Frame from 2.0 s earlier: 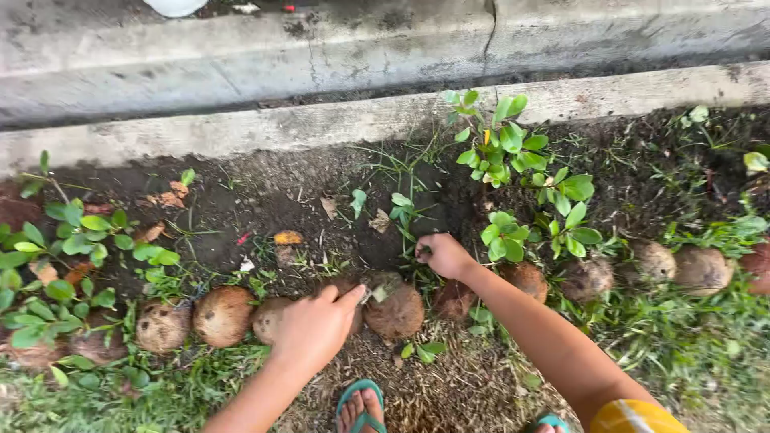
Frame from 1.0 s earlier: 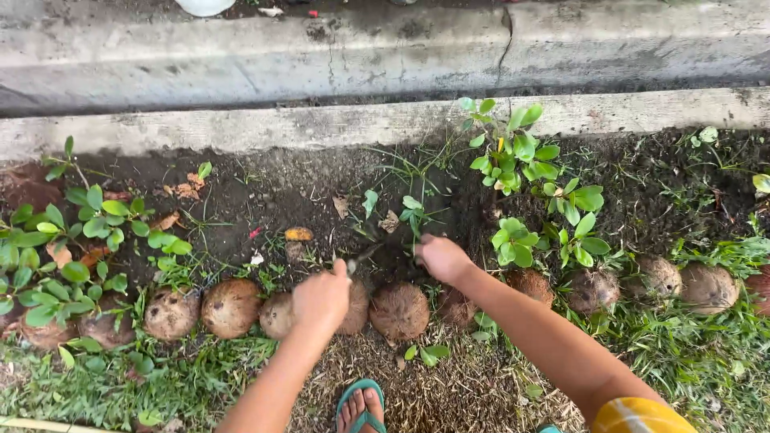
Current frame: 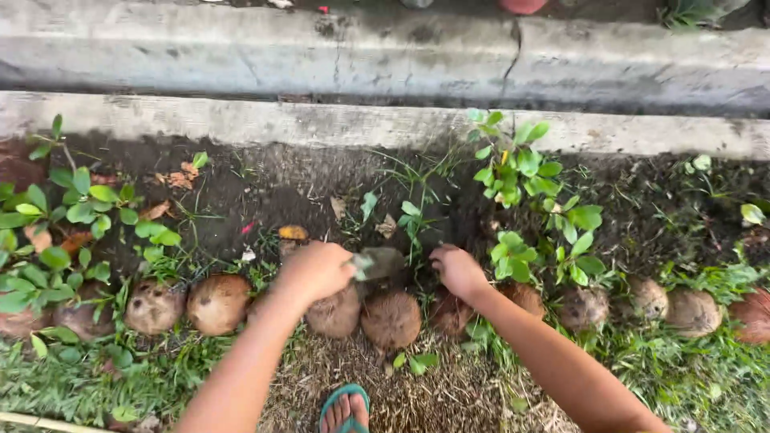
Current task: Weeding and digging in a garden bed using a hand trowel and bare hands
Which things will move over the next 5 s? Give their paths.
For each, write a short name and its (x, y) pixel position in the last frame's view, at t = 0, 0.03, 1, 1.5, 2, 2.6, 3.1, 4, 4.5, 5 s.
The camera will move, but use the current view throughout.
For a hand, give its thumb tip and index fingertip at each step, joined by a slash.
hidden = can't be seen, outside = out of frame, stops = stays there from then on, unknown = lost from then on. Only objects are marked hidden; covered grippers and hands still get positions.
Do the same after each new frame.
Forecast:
hand trowel with green handle: (371, 263) (376, 261) (401, 276) (412, 269) (358, 260) (379, 250) (351, 217) (385, 177) (378, 184) (346, 179)
bunch of green grassy weeds: (414, 204) (414, 204) (414, 204) (414, 204) (414, 204) (418, 213) (409, 200) (432, 162) (446, 183) (392, 168)
left hand: (349, 274)/(348, 283) (361, 275)/(360, 284) (381, 294)/(372, 300) (398, 288)/(389, 291) (335, 279)/(333, 270) (364, 269)/(361, 254) (339, 244)/(334, 231) (375, 197)/(376, 185) (362, 209)/(365, 193) (330, 201)/(333, 187)
right hand: (436, 262)/(433, 261) (436, 263)/(433, 261) (445, 268)/(440, 263) (441, 265)/(441, 257) (426, 256)/(420, 240) (434, 220)/(438, 214) (420, 208)/(410, 205) (420, 173)/(421, 171) (438, 183)/(440, 180) (400, 173)/(396, 167)

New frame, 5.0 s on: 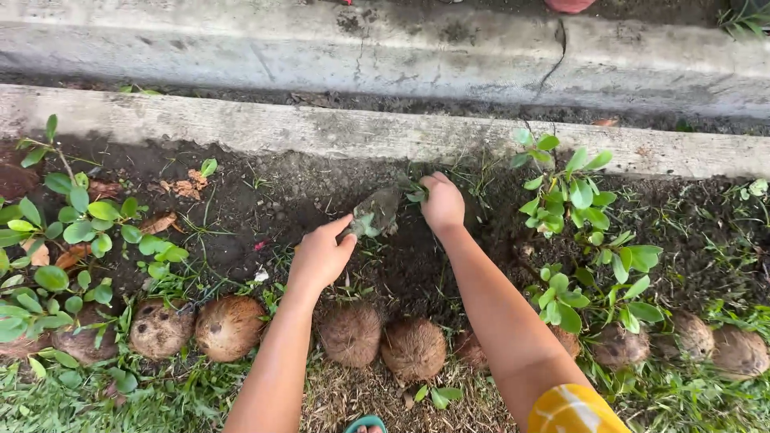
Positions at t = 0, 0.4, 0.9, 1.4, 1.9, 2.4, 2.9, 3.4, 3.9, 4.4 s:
hand trowel with green handle: (373, 214) (394, 204) (370, 205) (367, 213) (373, 222) (366, 225) (371, 230) (371, 232) (365, 236) (374, 255)
bunch of green grassy weeds: (417, 190) (428, 182) (449, 163) (437, 170) (468, 179) (482, 180) (476, 166) (424, 219) (409, 220) (455, 250)
left hand: (355, 240)/(357, 220) (386, 228)/(386, 210) (353, 237)/(352, 214) (352, 245)/(352, 221) (355, 254)/(356, 227) (347, 258)/(350, 232) (352, 264)/(353, 237) (355, 269)/(354, 240) (346, 272)/(345, 244) (350, 290)/(351, 262)
right hand: (426, 194)/(422, 187) (427, 192)/(431, 189) (437, 173)/(453, 172) (444, 188)/(444, 181) (463, 197)/(471, 193) (478, 199)/(477, 195) (484, 177)/(483, 168) (441, 223)/(431, 206) (434, 222)/(414, 210) (472, 260)/(464, 244)

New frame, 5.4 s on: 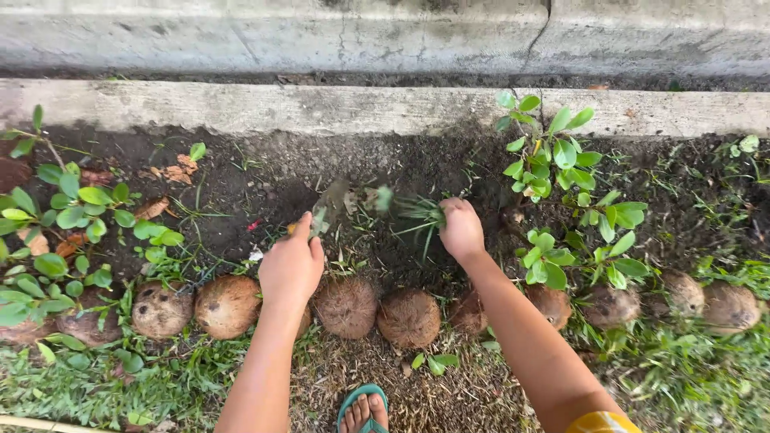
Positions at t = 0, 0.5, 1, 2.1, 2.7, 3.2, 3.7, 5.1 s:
hand trowel with green handle: (325, 212) (310, 210) (310, 219) (281, 217) (308, 206) (280, 248) (280, 209) (295, 271)
bunch of green grassy weeds: (423, 215) (366, 195) (359, 196) (348, 191) (366, 150) (349, 232) (370, 202) hidden
left hand: (314, 242)/(308, 217) (297, 240)/(293, 216) (302, 243)/(302, 225) (263, 250)/(265, 230) (305, 227)/(308, 212) (258, 277)/(264, 259) (269, 238)/(275, 207) (281, 285)/(278, 293)
right hand: (448, 219)/(442, 211) (390, 202)/(380, 187) (380, 196)/(371, 190) (365, 190)/(356, 182) (369, 170)/(361, 158) (368, 228)/(359, 223) (361, 202)/(361, 196) (336, 245)/(332, 248)

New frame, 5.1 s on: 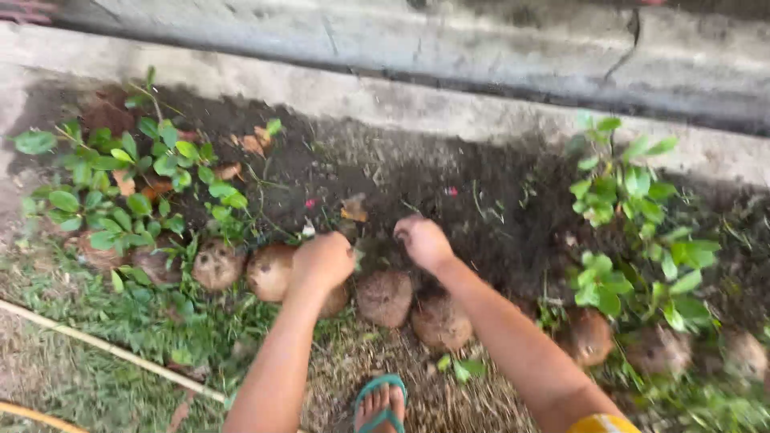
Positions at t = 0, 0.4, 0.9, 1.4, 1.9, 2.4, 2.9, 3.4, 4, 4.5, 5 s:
hand trowel with green handle: (366, 250) (341, 257) (307, 216) (284, 247) (271, 241) (288, 261) (282, 248) (299, 227) (312, 224) (337, 234) (357, 236)
left hand: (352, 261)/(346, 268) (320, 273)/(326, 276) (295, 241)/(292, 223) (271, 268)/(264, 260) (251, 263)/(249, 248) (275, 278)/(282, 281) (282, 267)/(285, 259) (295, 248)/(298, 242) (301, 257)/(302, 245) (315, 263)/(315, 251) (341, 265)/(341, 244)
right hand: (400, 235)/(396, 237) (373, 249)/(368, 246) (367, 230)/(364, 209) (374, 221)/(373, 201) (332, 262)/(307, 250) (331, 251)/(328, 252) (332, 226)/(320, 215) (345, 208)/(342, 206) (389, 211)/(387, 207) (419, 227)/(407, 221) (439, 189)/(435, 185)

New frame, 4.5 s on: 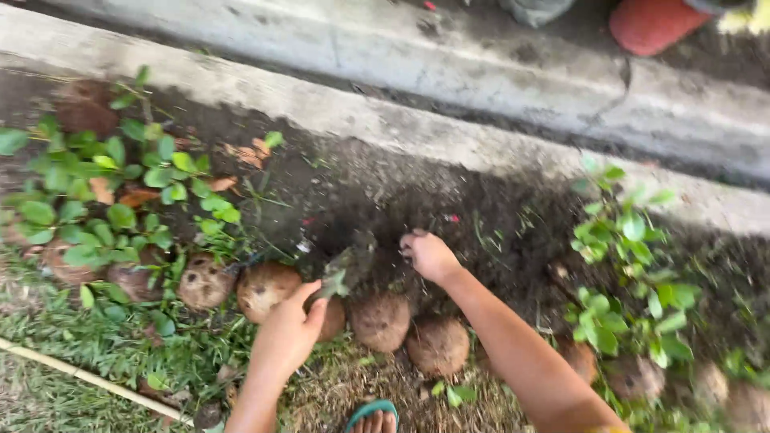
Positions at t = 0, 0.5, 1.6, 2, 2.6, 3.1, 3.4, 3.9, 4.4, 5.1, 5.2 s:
hand trowel with green handle: (344, 269) (366, 273) (505, 260) (510, 237) (468, 248) (366, 294) outside outside (165, 283) (111, 305) (97, 303)
left hand: (322, 301)/(320, 285) (350, 304)/(349, 281) (494, 279)/(493, 266) (497, 267)/(497, 248) (459, 279)/(454, 258) (360, 339)/(347, 309) outside outside (173, 315)/(181, 285) (95, 351)/(115, 316) (94, 353)/(111, 323)
right hand: (416, 256)/(404, 249) (443, 224)/(439, 220) (505, 254)/(506, 251) (521, 241)/(525, 244) (556, 215)/(550, 217) (458, 233)/(461, 219) (436, 222)/(426, 212) (384, 304)/(376, 301) (248, 346)/(243, 342) (227, 255)/(226, 238) (249, 243)/(252, 232)

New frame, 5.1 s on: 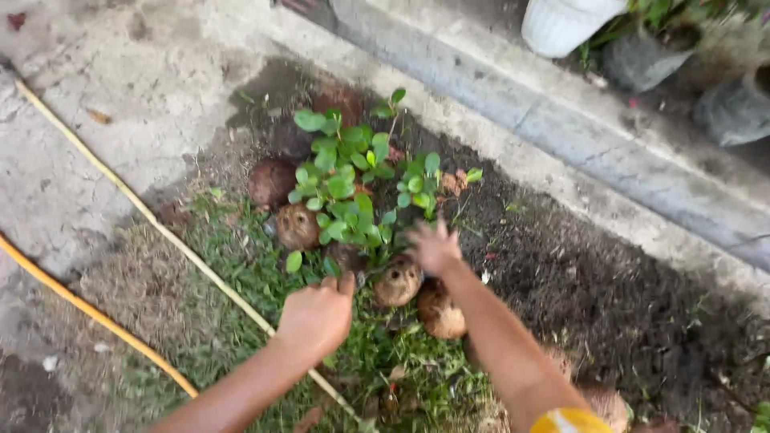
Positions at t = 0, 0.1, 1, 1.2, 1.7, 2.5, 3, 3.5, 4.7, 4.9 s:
hand trowel with green handle: (346, 265) (339, 260) (423, 231) (455, 241) (438, 224) (376, 283) (388, 262) (387, 257) (399, 261) (401, 262)
cluster of dry orange-brown leaves: (455, 182) (455, 182) (455, 182) (455, 182) (449, 171) (447, 199) (446, 220) (446, 220) hidden hidden
left hand: (331, 300)/(342, 275) (333, 302)/(340, 280) (433, 265)/(425, 262) (443, 275)/(438, 253) (431, 275)/(430, 243) (359, 317)/(356, 284) (373, 293)/(372, 272) (373, 279)/(374, 270) (381, 265)/(381, 272) (384, 272)/(382, 284)
right hand: (403, 249)/(399, 234) (418, 244)/(420, 235) (459, 228)/(455, 231) (479, 198)/(478, 193) (458, 171)/(467, 152) (416, 259)/(418, 261) (430, 263)/(400, 246) (394, 248)/(392, 248) (421, 208)/(413, 207) (425, 259)/(410, 248)

